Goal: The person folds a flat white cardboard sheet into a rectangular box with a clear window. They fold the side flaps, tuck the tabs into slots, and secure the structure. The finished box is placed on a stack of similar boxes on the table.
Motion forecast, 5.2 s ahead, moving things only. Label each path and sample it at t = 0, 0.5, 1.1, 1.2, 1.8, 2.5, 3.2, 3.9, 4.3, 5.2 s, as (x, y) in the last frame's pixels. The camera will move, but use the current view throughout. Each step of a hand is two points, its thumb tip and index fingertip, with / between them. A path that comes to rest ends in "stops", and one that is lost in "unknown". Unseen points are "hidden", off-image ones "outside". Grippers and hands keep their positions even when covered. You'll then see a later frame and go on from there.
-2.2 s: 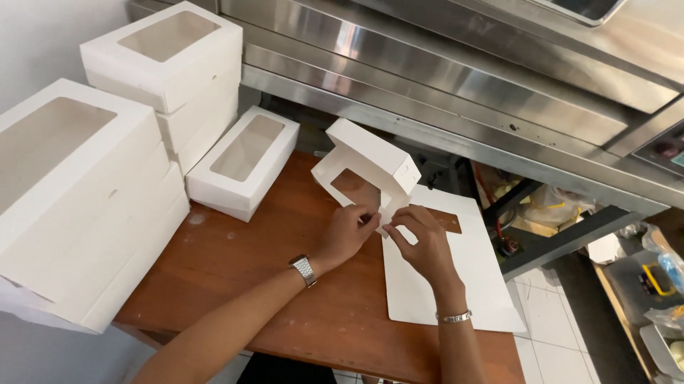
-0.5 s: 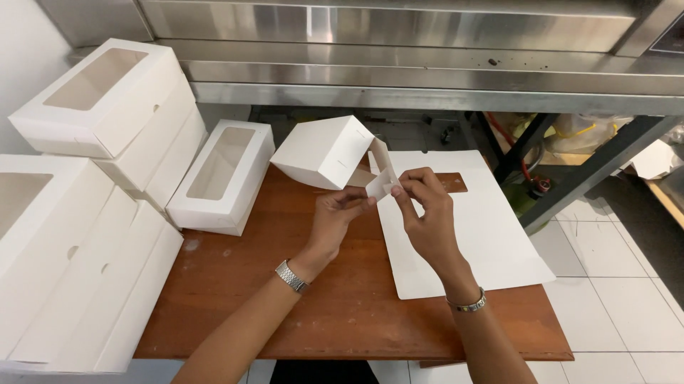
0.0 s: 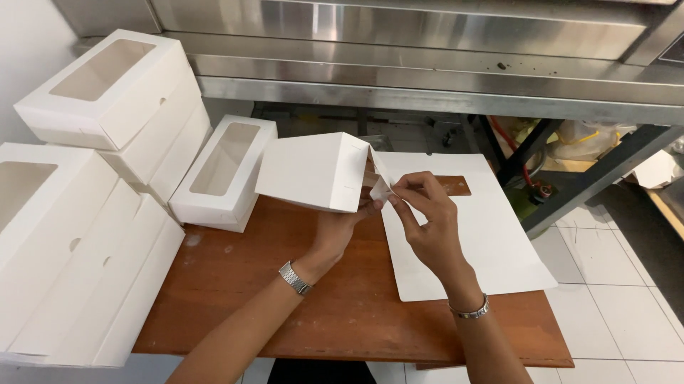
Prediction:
white cardboard window box: (321, 173) (318, 181) (315, 185) (317, 182) (314, 186) (309, 187) (305, 186) (317, 166) (331, 143) (415, 206)
left hand: (388, 198)/(374, 189) (382, 200)/(369, 194) (379, 197)/(370, 194) (378, 197)/(369, 195) (378, 197)/(370, 195) (375, 194)/(373, 202) (368, 195)/(367, 197) (372, 198)/(365, 192) (341, 171)/(345, 168) (355, 192)/(366, 194)
right hand: (392, 196)/(388, 194) (387, 199)/(385, 196) (387, 194)/(385, 193) (387, 195)/(386, 194) (387, 194)/(386, 193) (384, 195)/(381, 189) (380, 196)/(374, 191) (372, 205)/(366, 200) (375, 204)/(369, 194) (392, 212)/(382, 201)

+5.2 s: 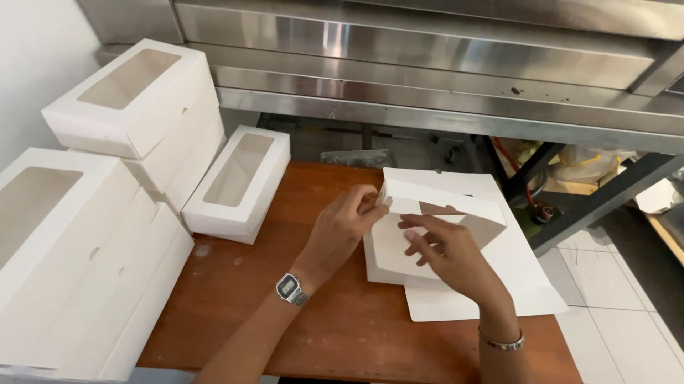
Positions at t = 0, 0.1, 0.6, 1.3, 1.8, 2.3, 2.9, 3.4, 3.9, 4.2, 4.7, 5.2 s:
white cardboard window box: (433, 226) (438, 231) (449, 243) (437, 239) (437, 243) (434, 236) (438, 237) (391, 211) (391, 211) (384, 211) (386, 223) (387, 209)
left hand: (372, 209)/(383, 212) (374, 213)/(388, 210) (389, 216)/(391, 208) (380, 214)/(374, 225) (377, 217)/(373, 221) (380, 208)/(379, 212) (376, 215)/(373, 223) (337, 191)/(335, 201) (346, 209)/(340, 181) (327, 206)/(336, 177) (323, 223)/(341, 191) (365, 235)/(339, 176)
right hand: (410, 232)/(400, 219) (396, 241)/(390, 215) (393, 215)/(390, 206) (390, 218)/(386, 212) (389, 213)/(383, 211) (382, 210)/(384, 198) (388, 213)/(388, 196) (382, 235)/(380, 237) (438, 211)/(443, 195) (440, 218)/(442, 182) (438, 232)/(430, 200) (436, 238)/(436, 202)

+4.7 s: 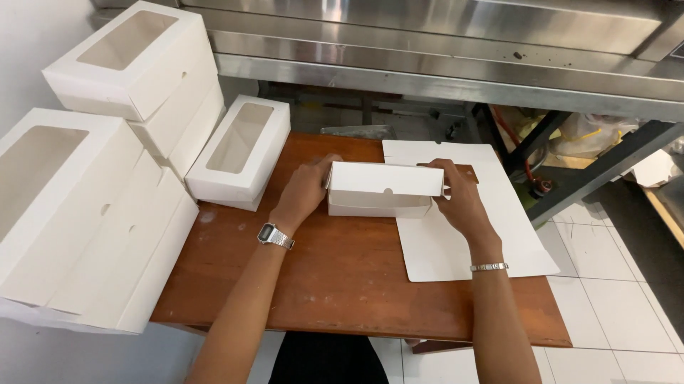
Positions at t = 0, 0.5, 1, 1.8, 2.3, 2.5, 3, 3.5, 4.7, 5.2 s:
white cardboard window box: (385, 189) (386, 174) (377, 169) (380, 169) (397, 158) (404, 161) (403, 168) (390, 158) (399, 190) (394, 194)
left hand: (323, 189)/(340, 157) (364, 198)/(339, 142) (349, 182)/(329, 157) (322, 145)/(325, 159) (347, 153)/(339, 137) (357, 163)/(348, 131) (355, 168)/(358, 137) (360, 168)/(334, 130) (345, 160)/(368, 171) (356, 174)/(368, 167)
right hand: (435, 197)/(428, 166) (433, 202)/(434, 168) (414, 203)/(424, 166) (418, 179)/(432, 148) (467, 153)/(446, 148) (466, 151)/(443, 146) (463, 158)/(445, 166) (438, 186)/(433, 173) (460, 166)/(430, 160) (462, 160)/(421, 168)

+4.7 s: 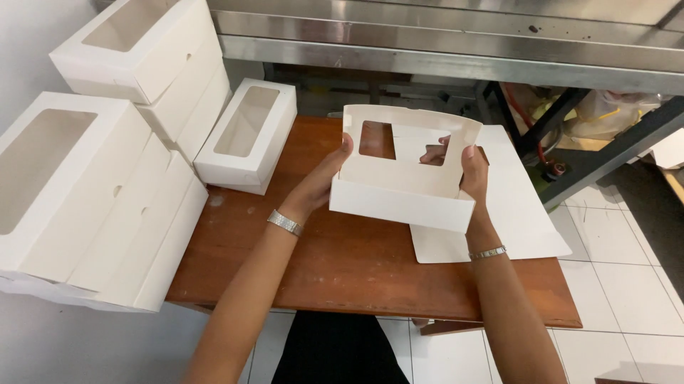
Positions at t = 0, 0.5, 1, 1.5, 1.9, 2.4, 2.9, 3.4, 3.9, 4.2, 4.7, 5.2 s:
white cardboard window box: (406, 171) (401, 174) (422, 139) (392, 165) (392, 171) (394, 172) (389, 168) (389, 177) (385, 166) stops
left hand: (351, 140)/(375, 153) (362, 154)/(375, 148) (336, 146)/(352, 110) (348, 152)/(341, 149) (341, 158)/(342, 140) (336, 164)/(342, 140) (337, 159)/(339, 140) (329, 170)/(344, 145) (328, 123)/(332, 136) (346, 139)/(338, 136) (347, 143)/(337, 142) (351, 148)/(337, 140)
right hand: (469, 144)/(438, 140) (472, 138)/(430, 148) (481, 133)/(458, 134) (433, 162)/(441, 157) (444, 177)/(441, 157) (443, 172)/(444, 153) (439, 168)/(437, 153) (436, 188)/(429, 155) (445, 158)/(431, 149) (438, 158)/(429, 149) stops

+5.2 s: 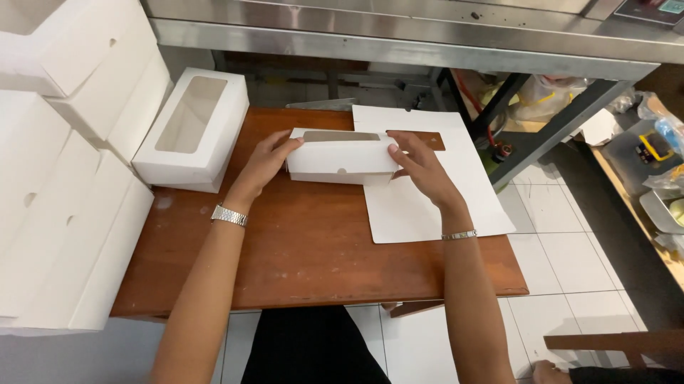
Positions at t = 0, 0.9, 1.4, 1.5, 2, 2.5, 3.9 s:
white cardboard window box: (342, 156) (342, 156) (341, 159) (345, 165) (350, 160) outside outside
left hand: (305, 137)/(291, 129) (312, 149)/(295, 129) (317, 182)/(302, 123) (318, 194)/(302, 126) (322, 189)/(302, 124) outside outside
right hand: (388, 144)/(386, 134) (387, 169)/(389, 141) (382, 179)/(381, 145) (383, 168)/(383, 141) (400, 141)/(394, 139) (397, 136)/(388, 139) (395, 142)/(389, 143)

